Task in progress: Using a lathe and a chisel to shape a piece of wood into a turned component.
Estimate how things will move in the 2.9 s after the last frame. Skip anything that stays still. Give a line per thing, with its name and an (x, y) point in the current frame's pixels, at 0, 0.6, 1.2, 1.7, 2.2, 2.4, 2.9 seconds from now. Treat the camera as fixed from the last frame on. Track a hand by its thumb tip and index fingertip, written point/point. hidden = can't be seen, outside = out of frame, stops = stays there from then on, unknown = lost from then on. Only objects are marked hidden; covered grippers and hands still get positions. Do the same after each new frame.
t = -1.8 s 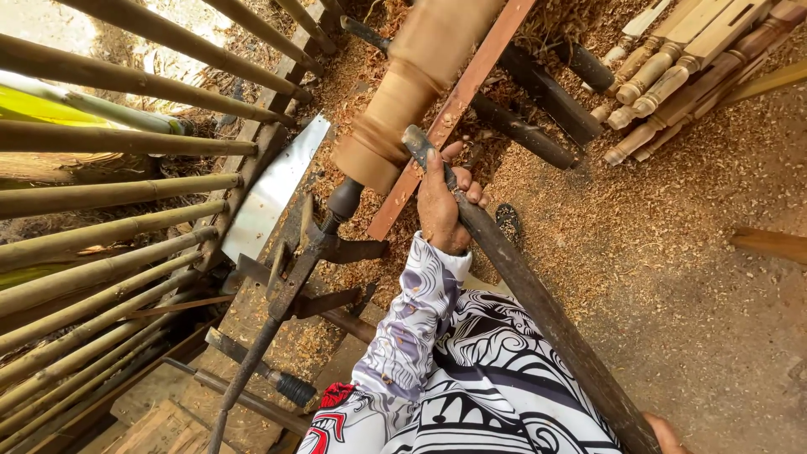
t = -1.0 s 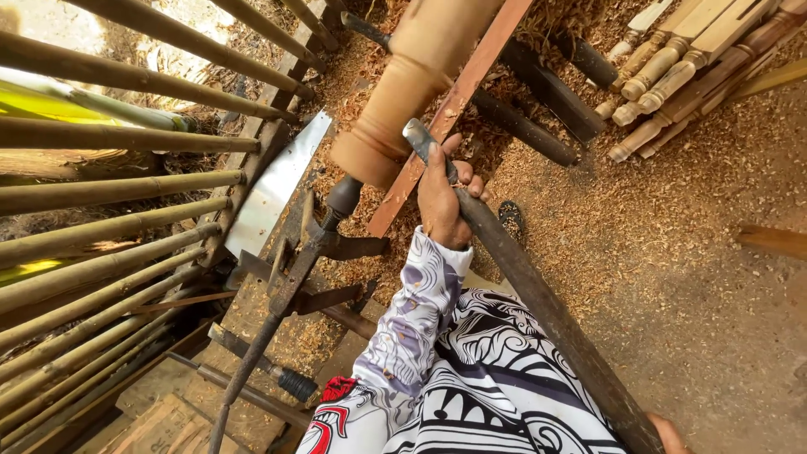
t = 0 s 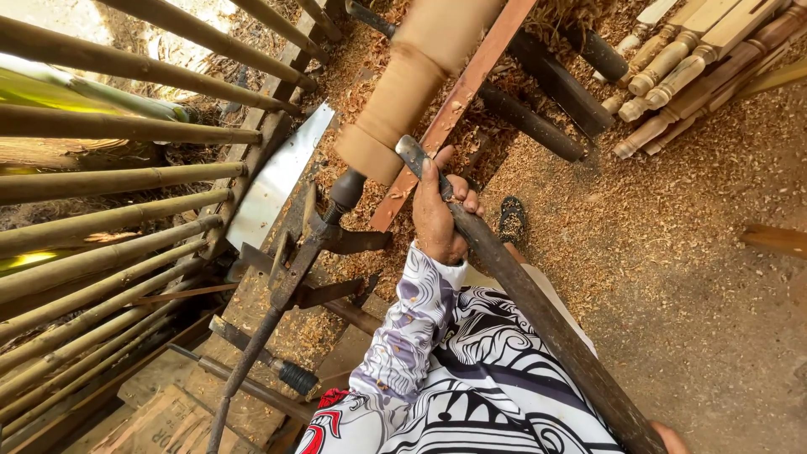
left hand: (423, 162)/(451, 150) (423, 159)/(455, 149) (434, 142)/(466, 133) (430, 147)/(461, 141) (427, 149)/(460, 142) (428, 149)/(462, 144) (424, 156)/(452, 144)
right hand: (641, 430)/(639, 409) (643, 428)/(639, 409) (649, 407)/(633, 404) (650, 414)/(631, 415) (645, 425)/(635, 412) (647, 416)/(628, 419) (641, 426)/(629, 413)

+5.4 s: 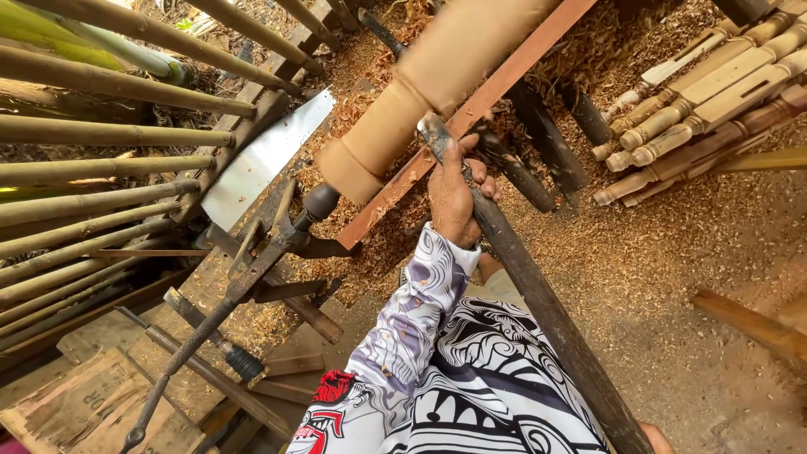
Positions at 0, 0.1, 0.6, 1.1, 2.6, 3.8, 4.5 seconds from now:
long wood-handled turning chisel: (536, 293) (533, 292) (530, 293) (527, 296) (517, 304) (521, 281) (518, 280)
left hand: (447, 140)/(476, 137) (447, 139)/(473, 137) (441, 145)/(470, 142) (436, 150)/(466, 147) (430, 161)/(458, 159) (449, 153)/(483, 154) (447, 142)/(489, 135)
right hand: (625, 451)/(625, 423) (623, 438)/(623, 412) (619, 434)/(619, 412) (618, 433)/(620, 407) (609, 437)/(609, 416) (573, 426)/(580, 389) (568, 435)/(575, 398)

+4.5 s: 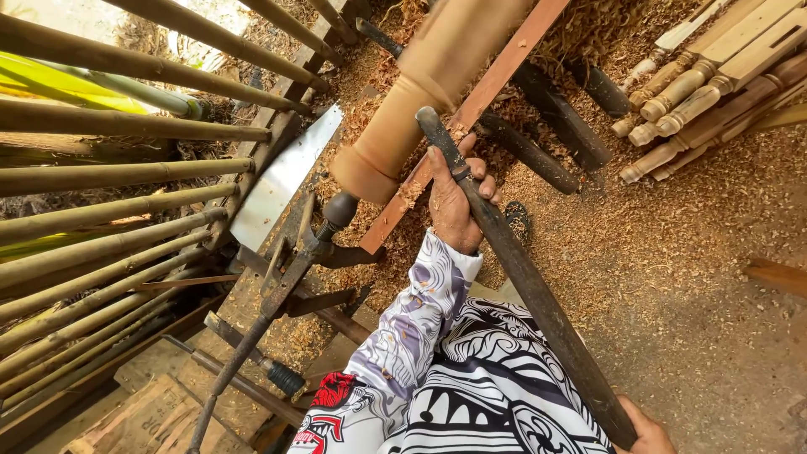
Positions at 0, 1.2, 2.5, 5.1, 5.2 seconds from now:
long wood-handled turning chisel: (526, 277) (521, 280) (520, 281) (530, 248) (531, 248)
left hand: (428, 151)/(474, 138) (428, 147)/(473, 140) (432, 144)/(476, 141) (399, 190)/(440, 182) (398, 191)/(441, 182)
right hand: (602, 433)/(606, 394) (596, 446)/(608, 405) (590, 452)/(598, 406) unknown

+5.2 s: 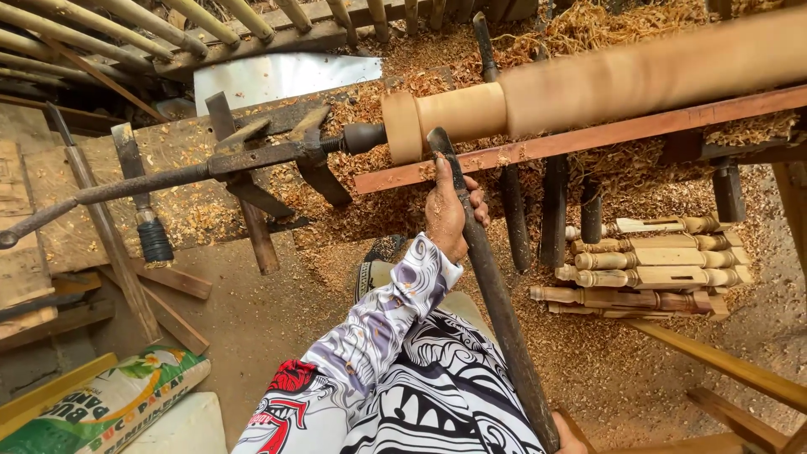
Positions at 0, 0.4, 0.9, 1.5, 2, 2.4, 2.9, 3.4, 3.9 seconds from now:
long wood-handled turning chisel: (494, 291) (498, 293) (501, 292) (506, 288) (509, 286) (509, 280) (512, 275) (517, 268) (518, 265)
left hand: (436, 161)/(469, 186) (435, 164)/(470, 188) (433, 164)/(468, 187) (431, 161)/(467, 183) (426, 160)/(464, 182) (426, 158)/(464, 180) (423, 155)/(463, 175) stops

